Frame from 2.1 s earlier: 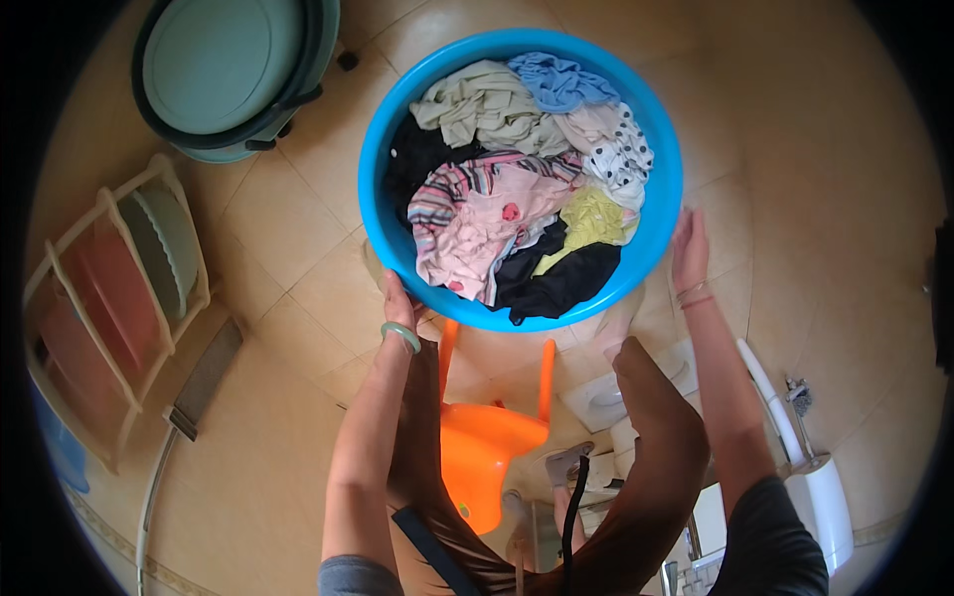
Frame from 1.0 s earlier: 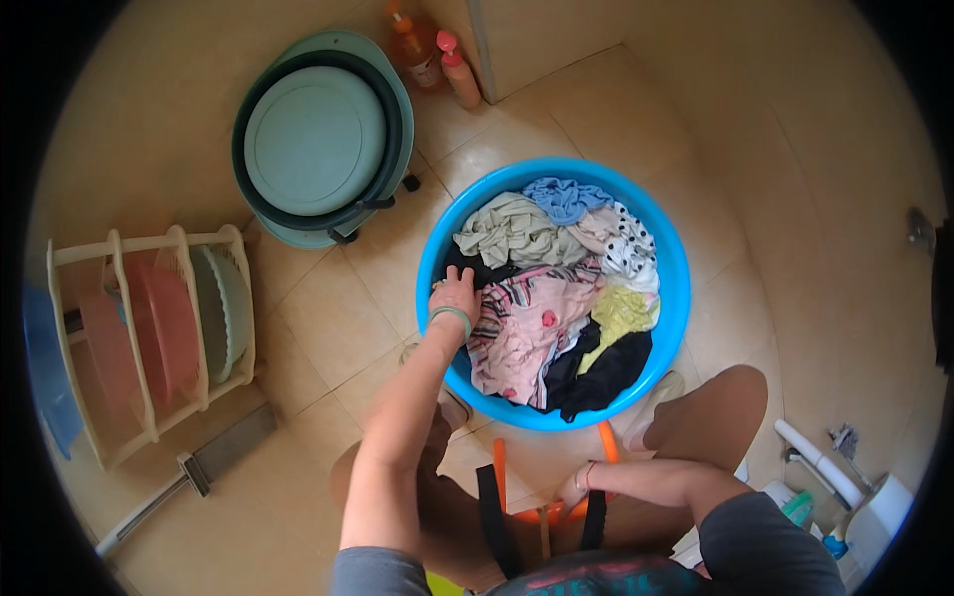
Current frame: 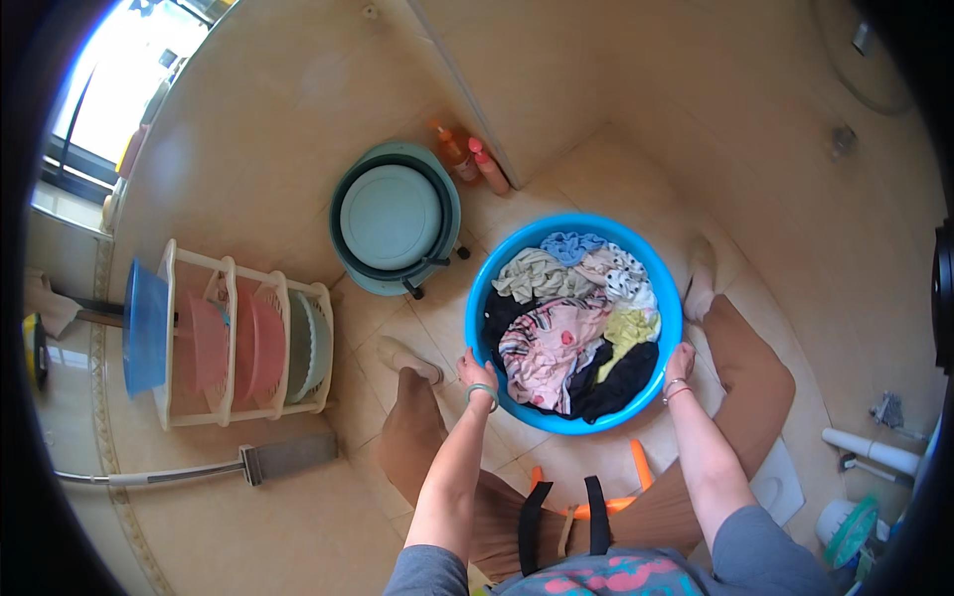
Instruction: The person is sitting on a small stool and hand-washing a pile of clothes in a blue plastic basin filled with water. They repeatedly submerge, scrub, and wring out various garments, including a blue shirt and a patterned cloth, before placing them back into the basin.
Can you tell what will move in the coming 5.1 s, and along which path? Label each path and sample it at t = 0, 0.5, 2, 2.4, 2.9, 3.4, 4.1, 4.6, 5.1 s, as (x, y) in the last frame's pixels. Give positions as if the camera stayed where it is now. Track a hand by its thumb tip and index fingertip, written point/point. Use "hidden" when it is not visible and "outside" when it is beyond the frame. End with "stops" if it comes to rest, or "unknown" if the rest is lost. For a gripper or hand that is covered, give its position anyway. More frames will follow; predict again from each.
large blue plastic basin: (572, 323) (522, 291) (577, 321) stops
light blue shirt: (571, 247) (571, 247) (579, 270) (585, 328) (591, 336) (593, 328) (585, 360) stops
pale grey-green garment: (538, 277) (538, 277) (551, 298) (541, 327) (551, 327) (555, 317) (556, 374) stops
white polka-dot garment: (626, 282) (626, 282) (626, 282) (616, 308) (615, 299) (611, 285) (626, 302) (627, 301) (617, 295)
black buttoned garment: (502, 313) (502, 313) (502, 313) (502, 313) (502, 313) (502, 313) (514, 212) (511, 218) (517, 312)
left hand: (487, 362)/(468, 346) (451, 320)/(442, 311) (531, 239)/(532, 217) (519, 321)/(534, 301) (539, 291)/(546, 281) (541, 279)/(548, 272) (545, 211)/(534, 211) (539, 205)/(537, 207) (529, 223)/(529, 212)
right hand: (680, 342)/(678, 344) (610, 299)/(620, 304) (554, 228)/(556, 219) (541, 310)/(545, 302) (546, 288)/(555, 289) (547, 270)/(552, 273) (563, 212)/(575, 219) (566, 205)/(571, 204) (536, 228)/(538, 211)

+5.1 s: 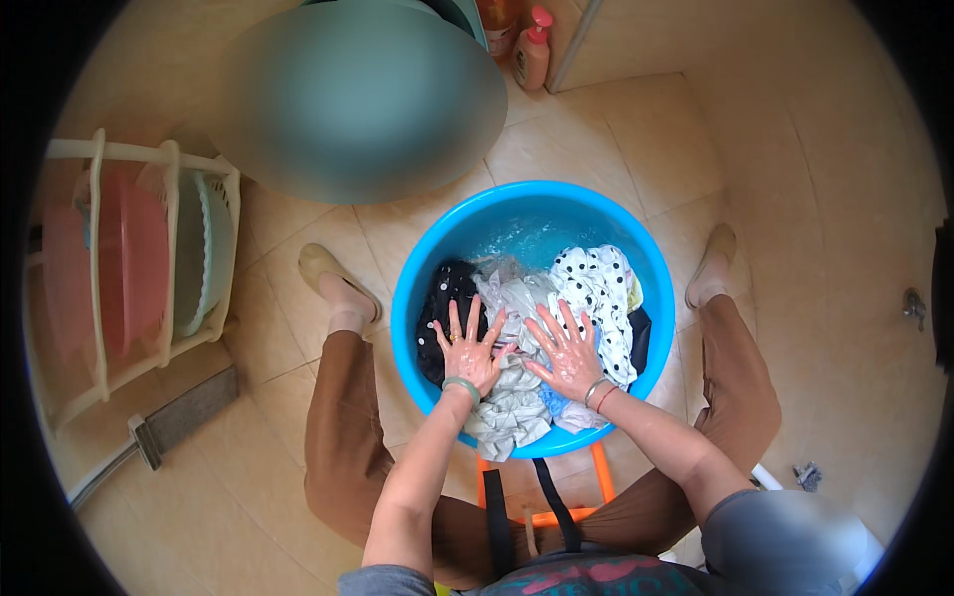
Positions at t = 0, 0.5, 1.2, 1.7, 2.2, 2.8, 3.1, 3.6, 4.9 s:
translucent pink basin: (140, 256) (140, 256) (140, 256) (140, 256) (140, 256) (93, 472) (117, 519) (232, 510) (305, 377)
left hand: (510, 343)/(503, 311) (476, 374)/(478, 336) outside/(453, 590) (240, 545)/(245, 532) unknown
right hand: (530, 363)/(530, 321) (512, 386)/(510, 347) outside outside/(241, 580) unknown

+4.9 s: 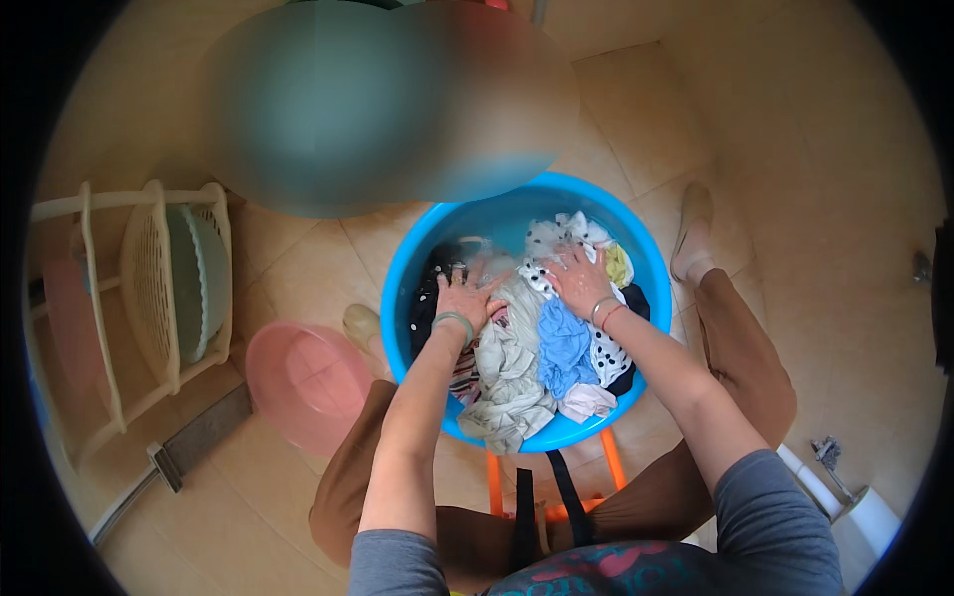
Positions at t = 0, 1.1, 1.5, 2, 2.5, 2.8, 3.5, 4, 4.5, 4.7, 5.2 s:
light blue shirt: (565, 346) (565, 346) (565, 346) (570, 355) (600, 389) (625, 374) (551, 346) (578, 338) (596, 326) stops
pale grey-green garment: (508, 370) (566, 475) (530, 474) (493, 532) (493, 532) (493, 532) (493, 532) (493, 532) (444, 514) (444, 474) (521, 469)
white polka-dot garment: (581, 298) (589, 460) (545, 547) stops
black buttoned garment: (431, 302) (431, 302) (431, 302) (431, 302) (431, 302) (431, 302) (431, 302) (431, 302) (406, 472) (445, 507) (521, 528)
left hand: (505, 304)/(506, 272) (526, 464)/(510, 440) (498, 450)/(482, 421) (528, 524)/(537, 494) (508, 532)/(504, 506) (527, 559)/(510, 533) outside (426, 495)/(410, 478) (449, 501)/(426, 484) (518, 553)/(513, 540) (475, 518)/(485, 514)
right hand: (548, 280)/(541, 261) (574, 503)/(582, 497) (618, 452)/(622, 445) (575, 478)/(583, 460) (601, 594)/(596, 592) outside (630, 540)/(643, 519) (601, 540)/(606, 531) (451, 502)/(449, 453) (456, 499)/(447, 455) (550, 519)/(554, 508)

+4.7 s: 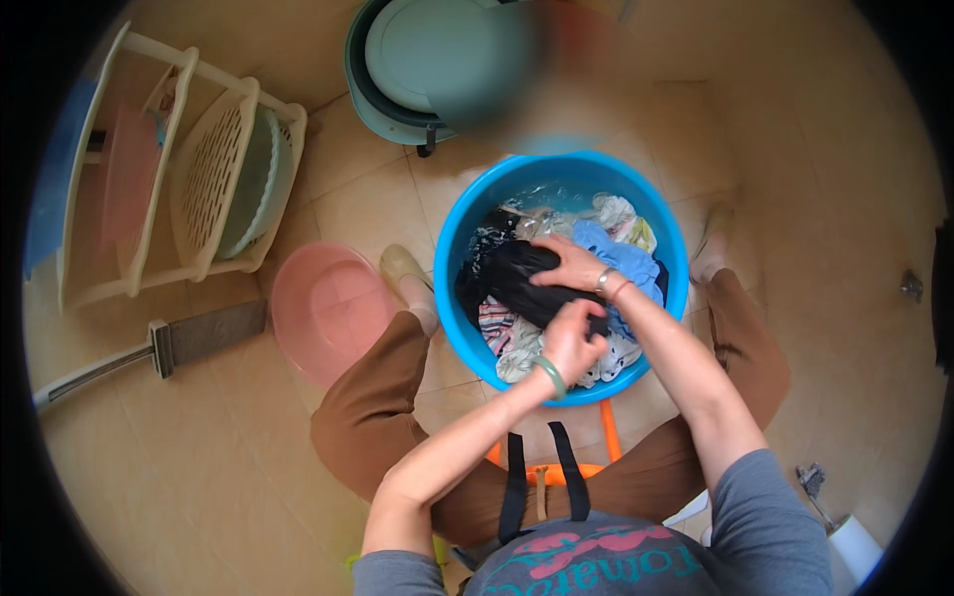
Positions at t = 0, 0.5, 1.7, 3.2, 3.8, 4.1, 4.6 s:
pale grey-green garment: (546, 235) (599, 259) (602, 295) (557, 264) stops
black buttoned garment: (532, 283) (590, 332) (531, 360) stops
beige garment: hidden (537, 222) (591, 176) (557, 146) (541, 151) (544, 135) (545, 147)
left hand: (596, 334)/(594, 313) (550, 312)/(559, 311) (581, 178)/(577, 183) (540, 152)/(529, 147) (535, 158)/(526, 153) (529, 148)/(519, 143) (521, 134)/(553, 135)
right hand: (541, 280)/(538, 245) (617, 321)/(621, 308) (621, 294)/(630, 286) (575, 147)/(579, 139) (557, 154)/(565, 153) (552, 128)/(560, 133) (565, 127)/(562, 129)

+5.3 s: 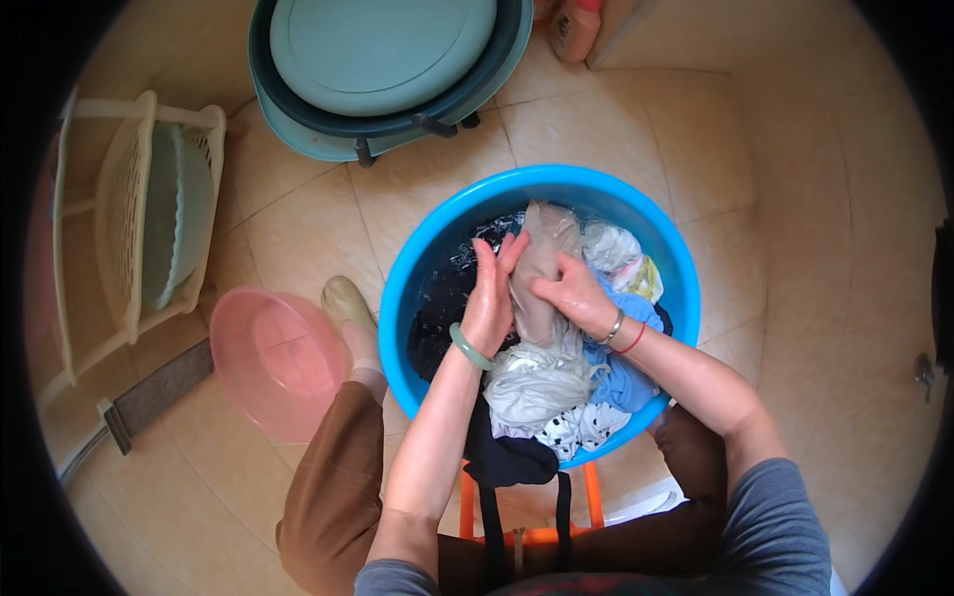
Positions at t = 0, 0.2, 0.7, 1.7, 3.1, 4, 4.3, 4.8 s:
green collapsible basin: (385, 37) (385, 37) (385, 37) (385, 37) (385, 37) (385, 37) (385, 37) outside
beige garment: (546, 268) (550, 296) (518, 257) (538, 317) (536, 298) (538, 317) (526, 294) (526, 294)
left hand: (473, 242)/(525, 233) (451, 239)/(483, 235) (460, 249)/(458, 252) (508, 352)/(537, 334) (493, 304)/(522, 292) (508, 382)/(473, 376) (248, 181)/(288, 195) (350, 104)/(359, 115)
right hand: (527, 277)/(525, 256) (558, 292)/(524, 267) (559, 234)/(559, 215) (510, 316)/(526, 324) (501, 320)/(514, 324) (509, 311)/(517, 288) (410, 56)/(468, 51) (482, 24)/(499, 13)

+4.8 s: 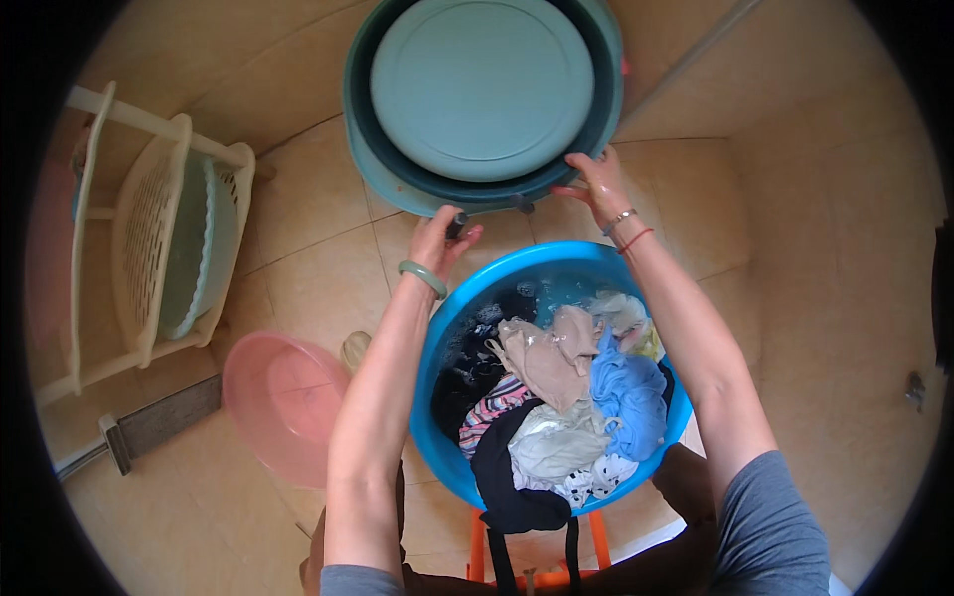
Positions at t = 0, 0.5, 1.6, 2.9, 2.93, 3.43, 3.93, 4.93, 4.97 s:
green collapsible basin: (481, 86) (545, 148) stops
beige garment: (549, 355) (549, 355) (538, 332) (554, 355) (553, 354) (555, 353) (556, 353) (549, 372) (549, 367)
left hand: (456, 202)/(457, 210) (527, 315)/(521, 302) (530, 323)/(548, 314) (535, 368)/(558, 359) (532, 368)/(555, 359) (536, 366)/(558, 357) (530, 366)/(559, 349) (527, 370)/(548, 353) (529, 371)/(551, 355)
right hand: (570, 153)/(576, 138) (654, 297)/(649, 295) (577, 334)/(585, 332) (544, 379)/(557, 386) (543, 382)/(557, 390) (548, 384)/(553, 389) (573, 312)/(576, 309) (533, 417)/(537, 413) (536, 404)/(540, 400)

